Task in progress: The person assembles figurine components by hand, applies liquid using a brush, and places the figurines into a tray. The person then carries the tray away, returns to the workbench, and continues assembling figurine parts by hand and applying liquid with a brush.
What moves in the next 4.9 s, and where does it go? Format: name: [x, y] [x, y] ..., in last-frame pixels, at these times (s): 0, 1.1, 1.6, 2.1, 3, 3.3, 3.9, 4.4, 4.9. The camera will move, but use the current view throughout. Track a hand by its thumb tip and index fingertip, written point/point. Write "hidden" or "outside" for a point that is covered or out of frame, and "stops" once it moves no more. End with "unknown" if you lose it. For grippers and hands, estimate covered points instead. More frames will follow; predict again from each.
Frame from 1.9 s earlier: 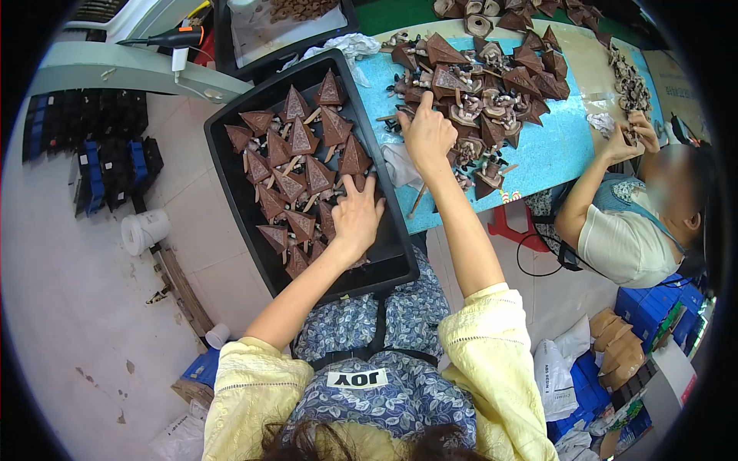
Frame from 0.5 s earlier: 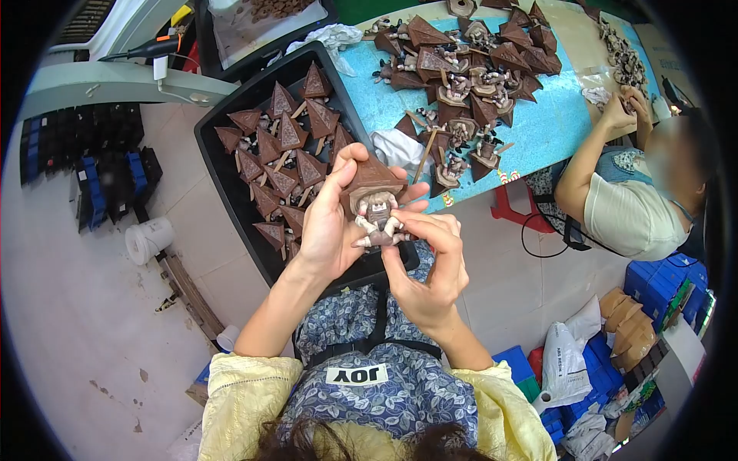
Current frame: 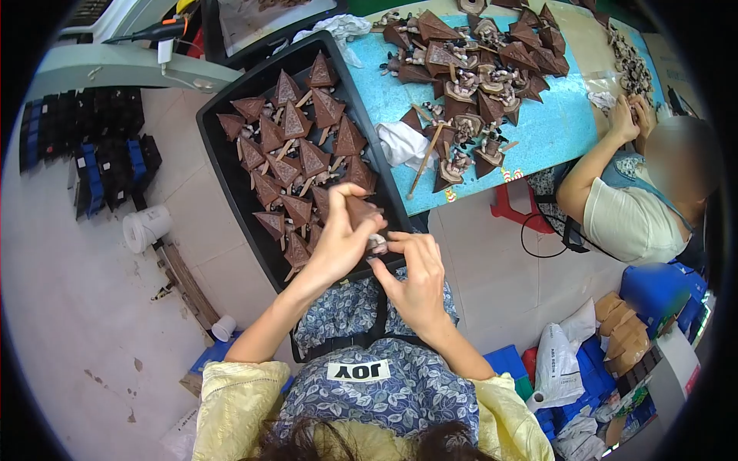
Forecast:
black plastic tray: [302, 164] [265, 189] [218, 221] [212, 213] [275, 447] [215, 425] [184, 386] [193, 378] [165, 420]
pyramid-headed figurine: [366, 225] [307, 250] [307, 250] [307, 250] [307, 250] [307, 250] [307, 250] [307, 250] hidden
left hand: [373, 217]/[361, 190] [254, 225]/[232, 222] [235, 258]/[241, 270] [231, 242]/[236, 247] [310, 384]/[315, 382] [267, 376]/[276, 373] [203, 348]/[210, 343] [200, 335]/[214, 339] [209, 274]/[229, 270]
right hand: [379, 262]/[393, 246] [368, 172]/[388, 153] [325, 167]/[327, 153] [330, 156]/[342, 143] [223, 233]/[220, 213] [148, 314]/[138, 308] [159, 346]/[154, 343] [168, 331]/[164, 332] [232, 389]/[240, 397]

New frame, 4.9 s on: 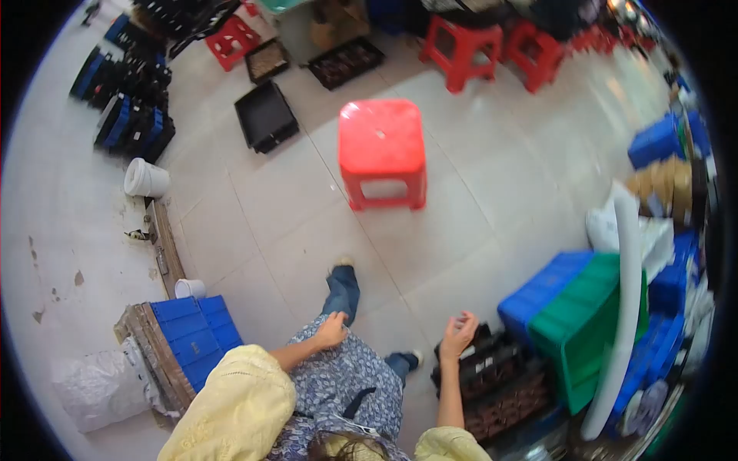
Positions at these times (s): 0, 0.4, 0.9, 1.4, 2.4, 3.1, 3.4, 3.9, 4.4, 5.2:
black plastic tray: [265, 115] [265, 115] [265, 115] [229, 81] outside outside stops
left hand: [344, 330]/[345, 317] [277, 218]/[276, 218] [261, 150]/[262, 158] [196, 145]/[197, 158] outside outside outside outside outside outside
right hand: [451, 319]/[462, 312] [329, 215]/[339, 207] [294, 126]/[309, 117] [249, 67]/[251, 60] outside outside outside outside outside outside

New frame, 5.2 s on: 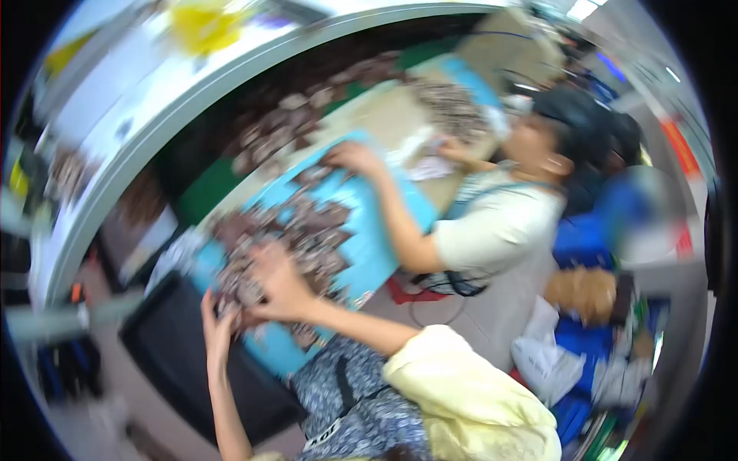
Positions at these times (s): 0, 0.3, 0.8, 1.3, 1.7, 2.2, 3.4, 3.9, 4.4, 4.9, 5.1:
pile of pyramid-headed figurines: [283, 254] [290, 261] [278, 268] [291, 255] [285, 258] [285, 272] [282, 264] stops
brown pyramid head piece: hidden [342, 186] [342, 186] [342, 186] [342, 186] [342, 185] [319, 171] [316, 174] [344, 173] [364, 165] [367, 174]
left hand: [233, 309]/[211, 288] [228, 318]/[217, 304] [219, 326]/[211, 316] [250, 318]/[233, 302] [248, 299]/[226, 280] [312, 203]/[294, 174] [283, 266]/[278, 244] [311, 190]/[304, 166] [346, 184]/[334, 154] [343, 148]/[366, 154] [343, 159]/[370, 163]
right hand: [254, 308]/[249, 271] [265, 313]/[258, 265] [319, 331]/[328, 289] [282, 337]/[271, 301] [308, 308]/[311, 279] [335, 199]/[354, 188] [368, 216]/[374, 209] stops

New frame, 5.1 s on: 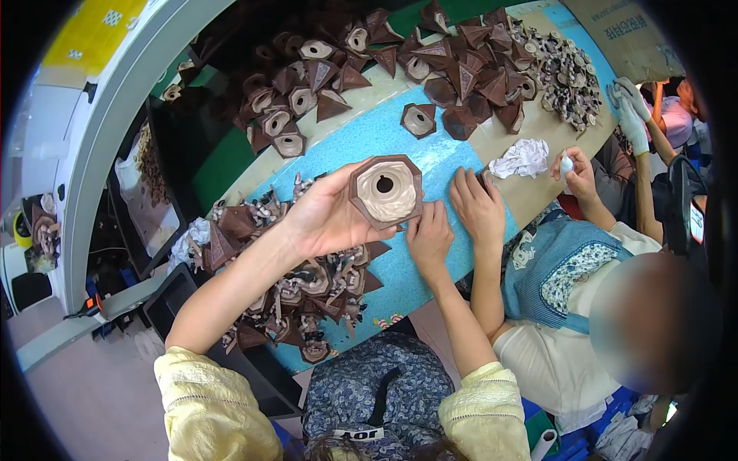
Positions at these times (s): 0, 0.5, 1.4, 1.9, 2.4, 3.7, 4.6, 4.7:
brown pyramid head piece: [386, 190] [327, 95] hidden hidden hidden hidden hidden hidden
pile of brown pyramid head pieces: [300, 90] [300, 90] [303, 75] [331, 70] [324, 64] [322, 61] [321, 87] [321, 87]
left hand: [354, 158]/[401, 164] [333, 82]/[337, 83] [288, 62]/[273, 41] [318, 118]/[286, 86] [211, 106]/[177, 99] [241, 62]/[242, 60] [205, 361]/[211, 334] [219, 396]/[220, 372]
right hand: [418, 215]/[421, 211] [419, 215]/[419, 212] [420, 215]/[419, 212] [420, 215]/[420, 212] [421, 216]/[421, 212] [420, 216]/[422, 212] [398, 201]/[412, 191] [373, 205]/[390, 190]

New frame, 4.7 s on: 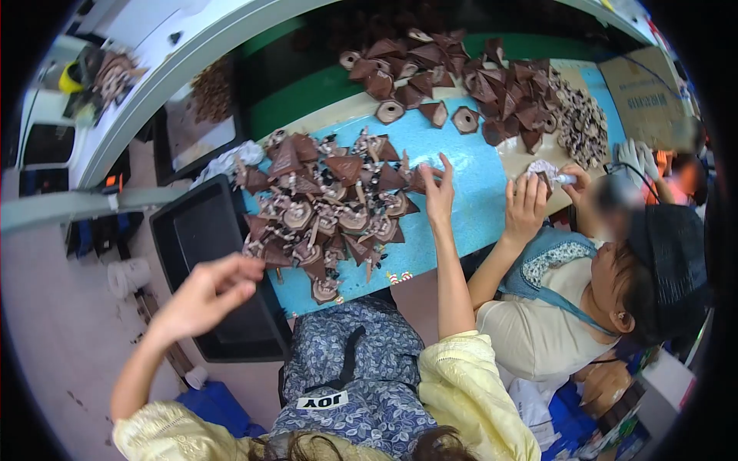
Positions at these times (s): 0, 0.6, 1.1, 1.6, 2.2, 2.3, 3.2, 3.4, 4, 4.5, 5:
black plastic tray: [217, 271] [233, 265] [243, 267] [228, 263] stops
pyramid-headed figurine: [417, 179] [371, 231] [297, 296] [219, 333] [227, 331] [227, 325] [217, 279] [218, 283] [224, 286] [184, 233] [181, 240]
pyramid-headed figurine: hidden hidden hidden hidden [266, 255] [266, 255] [266, 255] [266, 255] [266, 255] [266, 255] [268, 284]
left hand: [254, 285]/[260, 263] [289, 332]/[266, 304] [286, 311]/[264, 281] [200, 312]/[232, 311] [201, 312]/[218, 305] [203, 305]/[217, 299] [194, 261]/[203, 238] [202, 264]/[229, 263] [222, 277]/[230, 267] [199, 242]/[191, 223] [256, 283]/[259, 263]
right hand: [421, 168]/[433, 163] [354, 238]/[382, 227] [285, 293]/[306, 279] [233, 354]/[234, 331] [243, 341]/[238, 334] [237, 337]/[237, 328] [230, 301]/[232, 283] [232, 299]/[226, 283] [229, 306]/[232, 291] [285, 286]/[290, 276] [258, 289]/[259, 261]

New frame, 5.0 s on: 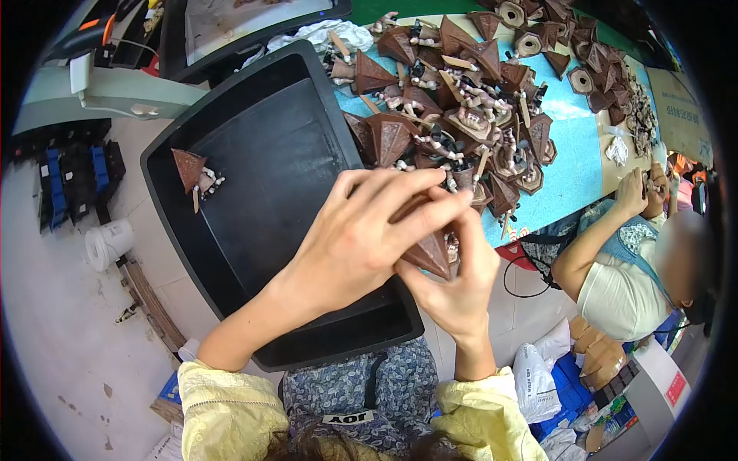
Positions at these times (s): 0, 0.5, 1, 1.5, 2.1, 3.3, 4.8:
pyramid-headed figurine: [430, 240] [396, 212] [399, 218] [381, 242] [215, 207] [225, 202] [225, 202]
pyramid-headed figurine: [390, 141] [390, 141] [390, 141] [390, 141] [390, 141] [384, 199] [289, 258]
left hand: [400, 239]/[458, 197] [358, 158]/[425, 174] [339, 175]/[371, 137] [370, 233]/[378, 195] [235, 210]/[215, 180] [338, 141]/[395, 142] [298, 251]/[288, 230]
right hand: [406, 251]/[440, 194] [414, 250]/[433, 215] [401, 268]/[424, 234] [375, 282]/[409, 259] [414, 233]/[429, 208] [417, 234]/[408, 207] [355, 288]/[381, 255]

